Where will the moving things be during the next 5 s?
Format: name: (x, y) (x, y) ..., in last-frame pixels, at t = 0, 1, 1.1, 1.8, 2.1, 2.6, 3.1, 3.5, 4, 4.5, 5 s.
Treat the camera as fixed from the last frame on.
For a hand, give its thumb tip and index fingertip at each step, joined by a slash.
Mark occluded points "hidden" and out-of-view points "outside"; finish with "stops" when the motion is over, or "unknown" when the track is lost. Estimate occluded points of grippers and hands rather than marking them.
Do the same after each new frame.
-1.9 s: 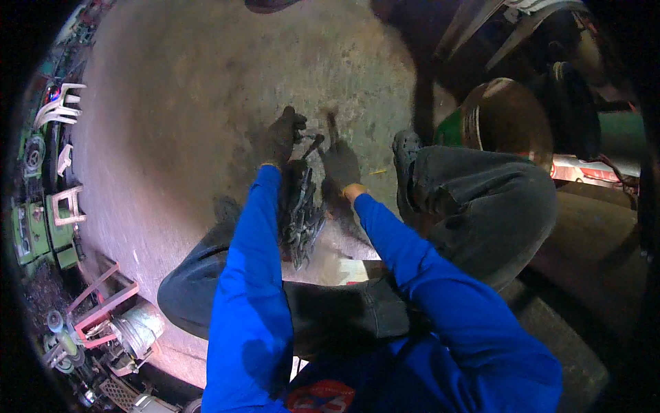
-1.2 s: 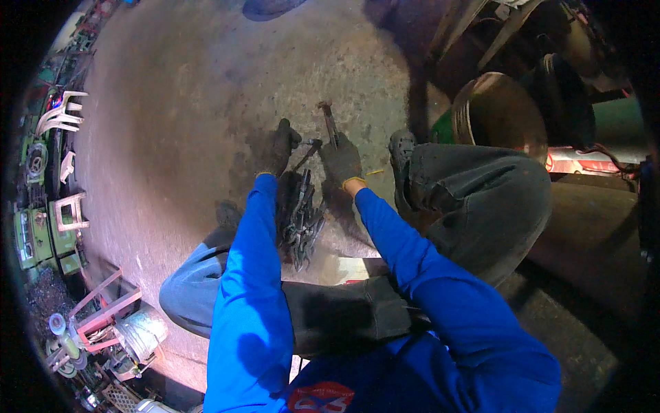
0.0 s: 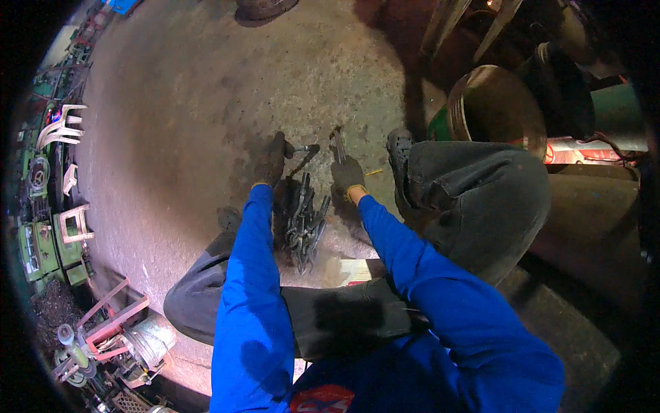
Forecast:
metal chipping hammer: (339, 148) (337, 158) (335, 155) (319, 151) (327, 147) (319, 144) (332, 138) (335, 132) (340, 142) (323, 147) (329, 138)
dark bent metal rod: (299, 150) (293, 153) (291, 149) (299, 142) (305, 142) (294, 152) (303, 152) (295, 164) (302, 155) stops
left hand: (286, 136)/(287, 149) (284, 160)/(282, 154) (282, 157)/(281, 150) (290, 146)/(288, 140) (293, 151)/(290, 142) (281, 158)/(282, 150) (285, 152)/(284, 145) (285, 168)/(286, 162) (292, 158)/(288, 155) (292, 154)/(284, 151) (294, 152)/(284, 153)
right hand: (334, 164)/(341, 164) (334, 174)/(340, 175) (333, 171)/(337, 171) (318, 160)/(330, 162) (321, 161)/(332, 162) (320, 162)/(331, 159) (323, 160)/(331, 159) (325, 156)/(335, 156) (335, 162)/(341, 162) (325, 167)/(333, 162) (327, 160)/(334, 157)

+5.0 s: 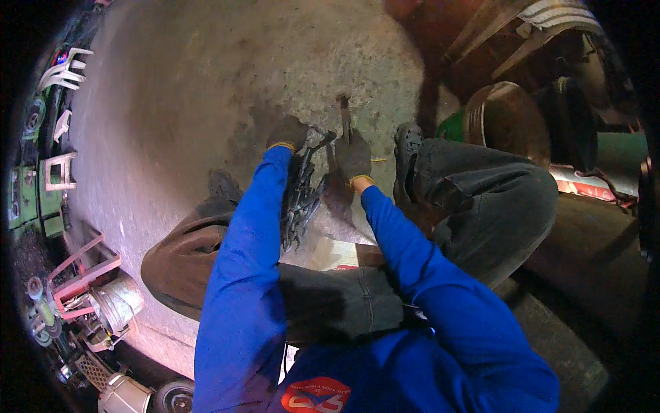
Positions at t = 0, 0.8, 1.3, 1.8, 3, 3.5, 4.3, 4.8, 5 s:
metal chipping hammer: (345, 118) (344, 155) (345, 154) (339, 151) (349, 127) (345, 117) (348, 143) (363, 150) (359, 156)
dark bent metal rod: (313, 129) (317, 137) (313, 136) (309, 142) (316, 135) (316, 135) (330, 141) (307, 127) hidden
left hand: (307, 124)/(295, 124) (308, 134)/(304, 132) (306, 135)/(306, 130) (300, 131)/(301, 129) (301, 132)/(303, 130) (300, 136)/(304, 133) (324, 136)/(321, 132) (293, 134)/(285, 135) (273, 176)/(271, 181)
right hand: (339, 139)/(346, 137) (342, 168)/(347, 169) (342, 163)/(353, 167) (337, 162)/(346, 166) (333, 147)/(344, 147) (335, 133)/(342, 138) (338, 162)/(345, 163) (346, 166)/(352, 163) (342, 172)/(346, 170)

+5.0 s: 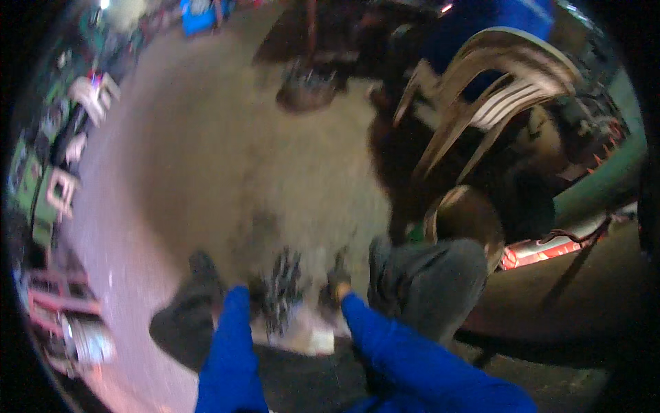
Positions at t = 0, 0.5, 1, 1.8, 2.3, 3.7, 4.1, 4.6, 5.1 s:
metal chipping hammer: (340, 262) (345, 260) (352, 256) (349, 258) (323, 253) (313, 270) (321, 258) (306, 228) (247, 182)
left hand: (266, 272)/(263, 275) (264, 270)/(260, 271) (267, 273)/(264, 271) (268, 294)/(264, 292) (275, 301)/(268, 295) (275, 285)/(273, 284) (283, 285)/(276, 285) (259, 304)/(257, 299) (187, 182)/(199, 172)
right hand: (325, 275)/(329, 274) (333, 274)/(337, 276) (339, 274)/(342, 276) (341, 269)/(347, 273) (321, 266)/(330, 262) (313, 284)/(320, 280) (320, 273)/(326, 271) (303, 243)/(312, 238) (246, 206)/(247, 210)

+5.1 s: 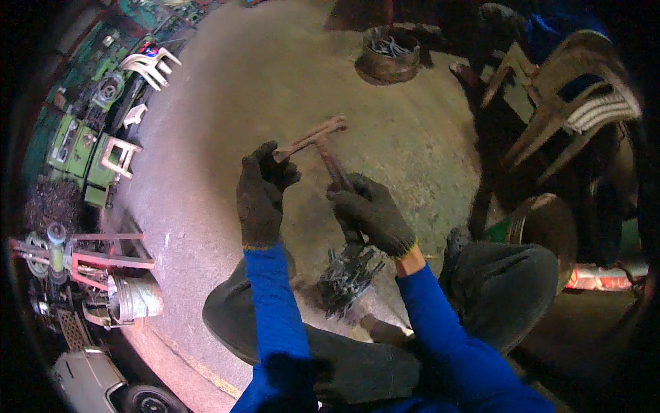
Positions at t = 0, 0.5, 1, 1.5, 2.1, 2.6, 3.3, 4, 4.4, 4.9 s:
metal chipping hammer: (333, 166) (306, 199) (306, 237) (313, 224) (315, 197) (316, 191) (335, 199) (388, 237) (395, 217) (407, 201)
left hand: (258, 162)/(273, 149) (270, 184)/(253, 153) (284, 210)/(280, 177) (290, 202)/(276, 176) (282, 204)/(271, 171) (286, 194)/(275, 172) (319, 181)/(313, 177) (331, 251)/(329, 250) stops
right hand: (333, 195)/(330, 197) (320, 232)/(307, 240) (333, 268)/(310, 260) (330, 239)/(310, 243) (318, 241)/(327, 243) (316, 237)/(324, 237) (349, 221)/(347, 227) (392, 259)/(402, 251) (395, 238)/(404, 235) (406, 222)/(416, 220)

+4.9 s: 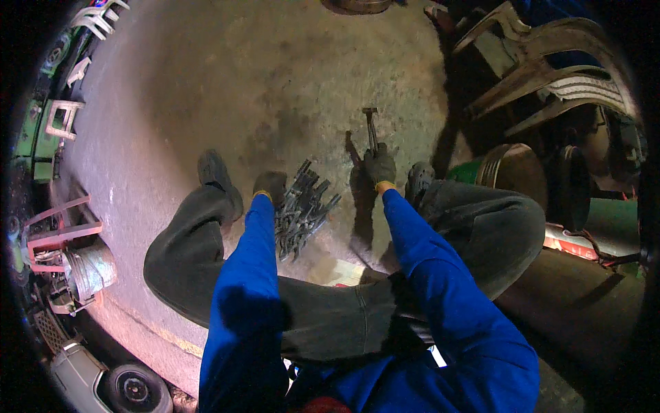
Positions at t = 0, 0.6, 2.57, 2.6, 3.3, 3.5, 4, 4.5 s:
metal chipping hammer: (371, 130) (323, 142) (328, 129) (332, 132) (333, 113) (324, 101) (332, 102) (340, 103)
right hand: (370, 152)/(380, 151) (341, 164)/(348, 157) (333, 145)/(345, 144) (337, 148)/(349, 148) (335, 134)/(346, 131) (328, 116)/(340, 117) (339, 118)/(350, 118) (344, 117)/(355, 122)

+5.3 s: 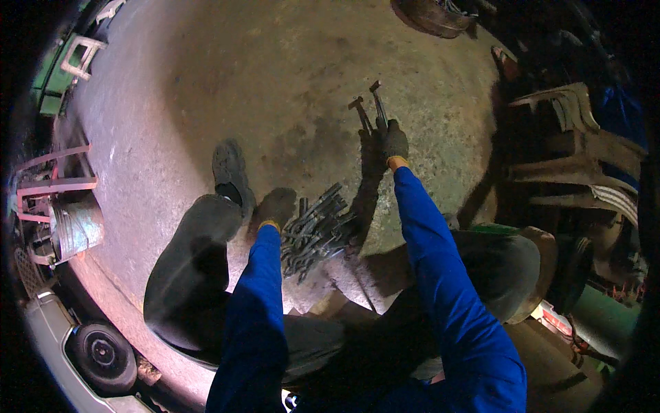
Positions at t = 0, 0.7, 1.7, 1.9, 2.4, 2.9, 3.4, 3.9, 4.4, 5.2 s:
metal chipping hammer: (379, 104) (368, 98) (305, 157) (324, 138) (339, 144) (340, 138) (356, 123) (374, 106) (381, 117) (351, 89)
left hand: (292, 198)/(292, 194) (293, 197)/(290, 193) (274, 198)/(276, 201) (287, 199)/(287, 197) (293, 208)/(292, 203) (289, 208)/(287, 205) (288, 212)/(285, 207) (286, 209)/(285, 204) (290, 205)/(290, 203) (288, 203)/(287, 194)
right hand: (377, 122)/(387, 126) (368, 114)/(379, 118) (333, 159)/(332, 148) (332, 151)/(338, 141) (350, 152)/(356, 143) (355, 152)/(360, 146) (356, 142)/(369, 139) (374, 122)/(384, 128) (376, 132)/(384, 138) (353, 105)/(364, 107)

